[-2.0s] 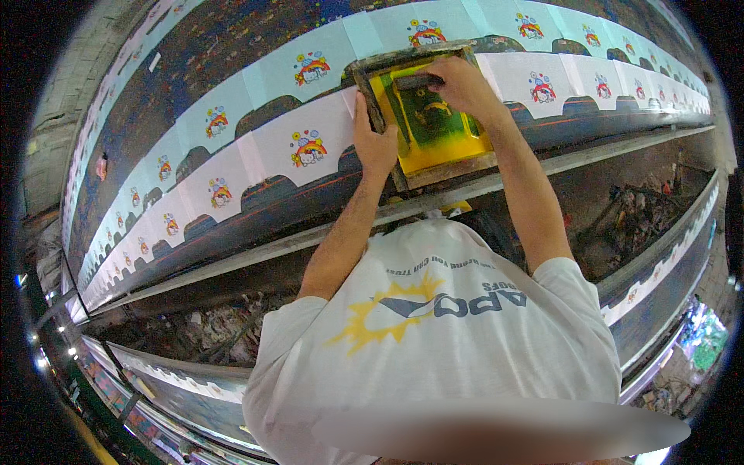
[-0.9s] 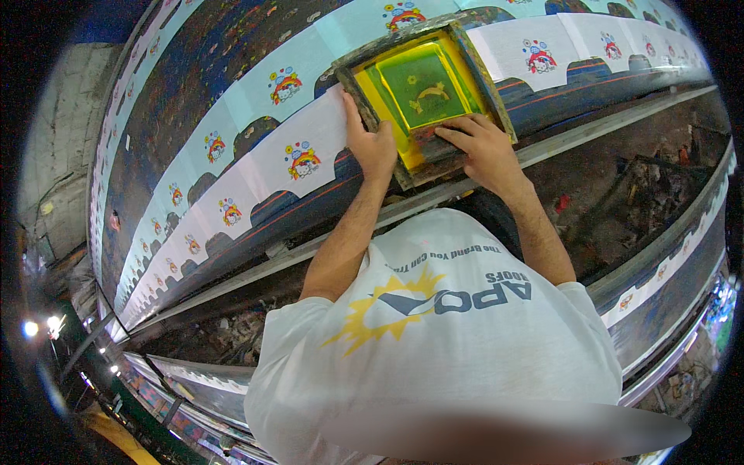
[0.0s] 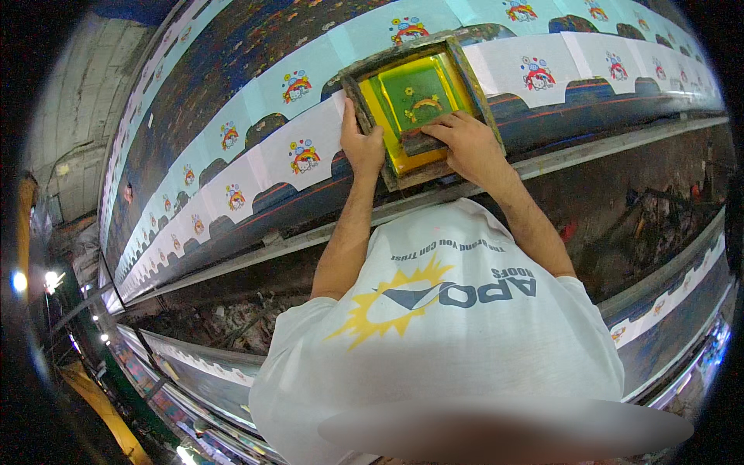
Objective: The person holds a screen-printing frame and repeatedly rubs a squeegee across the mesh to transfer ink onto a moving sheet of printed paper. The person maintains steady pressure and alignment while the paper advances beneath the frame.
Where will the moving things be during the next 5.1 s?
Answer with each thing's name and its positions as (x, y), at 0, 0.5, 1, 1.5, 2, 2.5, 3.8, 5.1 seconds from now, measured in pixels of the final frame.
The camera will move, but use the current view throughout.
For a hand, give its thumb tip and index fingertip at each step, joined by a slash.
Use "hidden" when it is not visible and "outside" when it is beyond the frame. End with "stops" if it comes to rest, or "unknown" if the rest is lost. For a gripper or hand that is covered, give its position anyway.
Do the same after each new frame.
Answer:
wooden screen-printing frame: (421, 109) (421, 110) (424, 109) (422, 110) (424, 112) (421, 111) (426, 109) (524, 81)
small dark squeegee: (425, 138) (401, 85) (407, 110) (422, 114) (424, 73) (440, 141) (441, 143) (541, 116)
left hand: (377, 126)/(347, 99) (380, 120)/(349, 97) (369, 110)/(353, 96) (368, 110)/(352, 97) (368, 111)/(351, 96) (367, 110)/(351, 97) (385, 111)/(359, 98) (486, 87)/(455, 54)
right hand: (452, 145)/(426, 128) (426, 93)/(399, 75) (431, 109)/(406, 98) (449, 122)/(420, 103) (448, 75)/(421, 63) (464, 151)/(438, 130) (470, 152)/(440, 132) (559, 133)/(543, 107)

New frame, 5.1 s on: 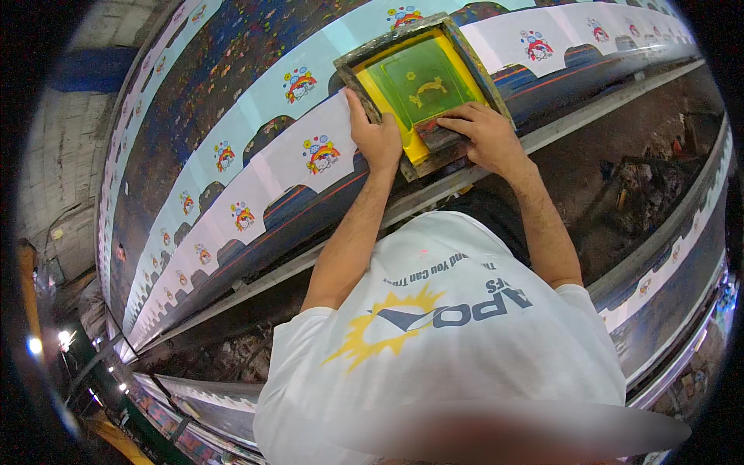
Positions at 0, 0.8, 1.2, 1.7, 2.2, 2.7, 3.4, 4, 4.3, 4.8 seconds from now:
wooden screen-printing frame: (423, 94) (426, 92) (428, 94) (429, 94) (428, 93) (427, 93) (428, 92) (427, 90) (427, 91) (480, 59)
small dark squeegee: (442, 129) (442, 124) (442, 118) (408, 56) (443, 124) (447, 130) (447, 128) (447, 123) (447, 125) (504, 92)
left hand: (383, 113)/(345, 89) (386, 115)/(350, 91) (386, 118)/(352, 94) (385, 113)/(349, 90) (384, 113)/(350, 91) (385, 112)/(351, 92) (387, 111)/(353, 90) (389, 108)/(354, 89) (388, 111)/(353, 89) (445, 74)/(408, 45)
right hand: (468, 141)/(441, 119) (468, 134)/(441, 115) (465, 133)/(440, 110) (428, 57)/(408, 48) (469, 133)/(441, 116) (472, 142)/(447, 121) (473, 138)/(445, 121) (467, 128)/(446, 116) (469, 131)/(447, 117) (525, 104)/(504, 85)

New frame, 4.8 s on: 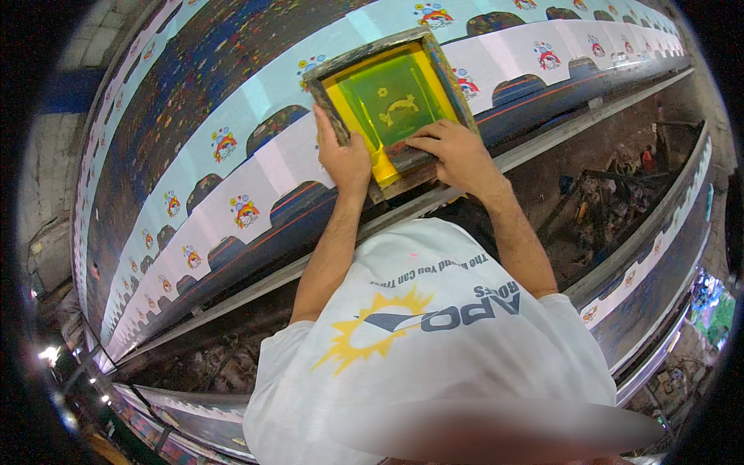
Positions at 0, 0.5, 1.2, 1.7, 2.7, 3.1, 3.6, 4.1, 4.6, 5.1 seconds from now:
wooden screen-printing frame: (391, 112) (447, 94) (446, 95) (451, 94) (450, 94) (451, 95) (510, 64) (531, 61) stops
small dark squeegee: (410, 149) (466, 128) (465, 125) (438, 64) (468, 122) (467, 121) (527, 93) (551, 87) (550, 89) (556, 89)
left hand: (352, 132)/(315, 106) (406, 113)/(371, 85) (405, 112)/(372, 88) (409, 108)/(376, 82) (413, 108)/(378, 85) (412, 109)/(376, 84) (478, 74)/(449, 43) (504, 72)/(481, 40) (499, 77)/(472, 46) (504, 75)/(474, 46)
right hand: (435, 159)/(410, 142) (488, 136)/(466, 119) (486, 136)/(465, 116) (456, 67)/(436, 54) (494, 132)/(469, 113) (489, 131)/(465, 111) (544, 106)/(527, 86) (563, 101)/(551, 81) (561, 105)/(550, 82) (569, 101)/(556, 82)

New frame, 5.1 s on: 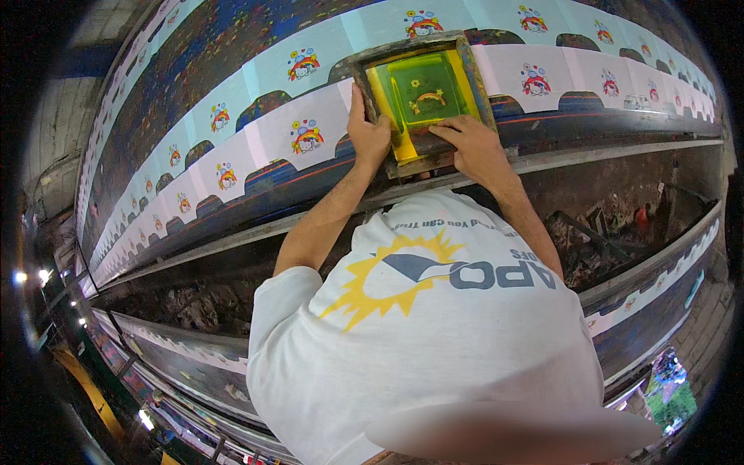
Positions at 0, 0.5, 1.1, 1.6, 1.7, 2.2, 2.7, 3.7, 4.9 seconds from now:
wooden screen-printing frame: (423, 103) (424, 104) (426, 105) (426, 103) (427, 103) (501, 86) (514, 86) (521, 90) (553, 85)
small dark squeegee: (435, 135) (424, 103) (420, 69) (434, 133) (432, 134) (511, 114) (530, 115) (523, 73) (565, 118)
left hand: (383, 115)/(354, 85) (385, 115)/(356, 85) (389, 113)/(361, 84) (389, 113)/(360, 84) (386, 116)/(358, 84) (464, 94)/(439, 58) (480, 94)/(457, 59) (484, 95)/(466, 58) (522, 87)/(504, 54)
right hand: (454, 150)/(435, 127) (449, 114)/(425, 94) (442, 72)/(421, 57) (459, 147)/(438, 125) (458, 147)/(435, 126) (529, 134)/(517, 107) (546, 131)/(534, 108) (538, 87)/(525, 67) (578, 132)/(567, 110)

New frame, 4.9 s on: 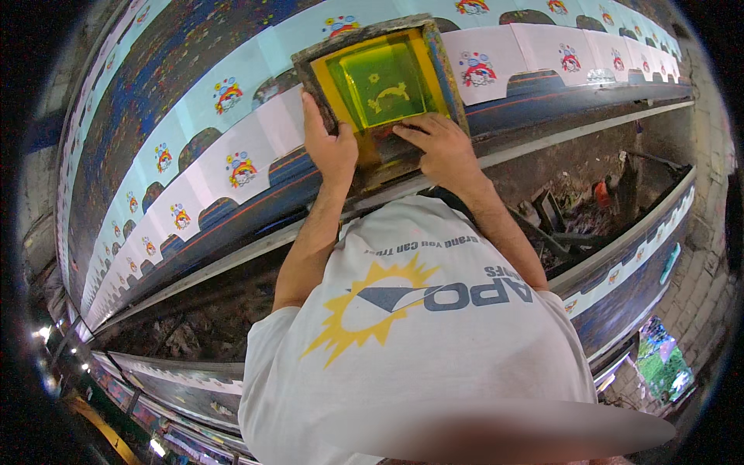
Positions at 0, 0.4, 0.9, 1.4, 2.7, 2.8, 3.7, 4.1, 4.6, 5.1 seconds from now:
wooden screen-printing frame: (382, 100) (462, 76) (457, 76) (461, 78) (520, 63) (536, 59) (540, 62) (545, 63) (552, 63) (554, 67)
small dark squeegee: (399, 138) (480, 110) (480, 110) (460, 54) (533, 98) (549, 94) (567, 91) (558, 66) (548, 31) (566, 91)
left hand: (340, 119)/(305, 93) (423, 90)/(393, 56) (415, 93)/(386, 61) (423, 92)/(396, 58) (485, 75)/(466, 38) (505, 71)/(488, 34) (514, 66)/(497, 37) (517, 70)/(504, 37) (528, 64)/(508, 36) (528, 66)/(511, 36)
right hand: (423, 149)/(398, 128) (494, 135)/(481, 100) (502, 123)/(482, 103) (477, 62)/(460, 44) (552, 113)/(536, 88) (567, 110)/(553, 85) (579, 107)/(568, 86) (568, 77)/(559, 59) (559, 38)/(547, 23) (582, 104)/(568, 84)

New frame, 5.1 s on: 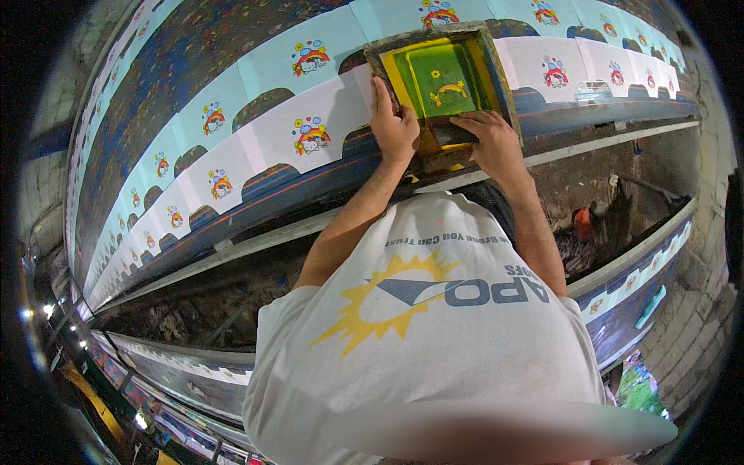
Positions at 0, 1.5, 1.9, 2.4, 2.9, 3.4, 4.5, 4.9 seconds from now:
wooden screen-printing frame: (442, 99) (529, 79) (527, 77) (534, 77) (537, 79) (561, 73) (587, 74) (594, 75)
small dark squeegee: (453, 128) (549, 111) (545, 100) (529, 37) (552, 104) (577, 104) (613, 101) (605, 72)
left hand: (407, 104)/(375, 75) (498, 83)/(475, 50) (496, 80)/(473, 49) (503, 80)/(483, 47) (507, 80)/(487, 49) (531, 76)/(519, 43) (568, 76)/(555, 46) (575, 77)/(563, 47)
right hand: (479, 142)/(456, 119) (556, 134)/(554, 101) (556, 114)/(549, 90) (538, 45)/(529, 29) (567, 119)/(555, 97) (587, 117)/(580, 96) (620, 118)/(615, 100) (612, 82)/(608, 65)

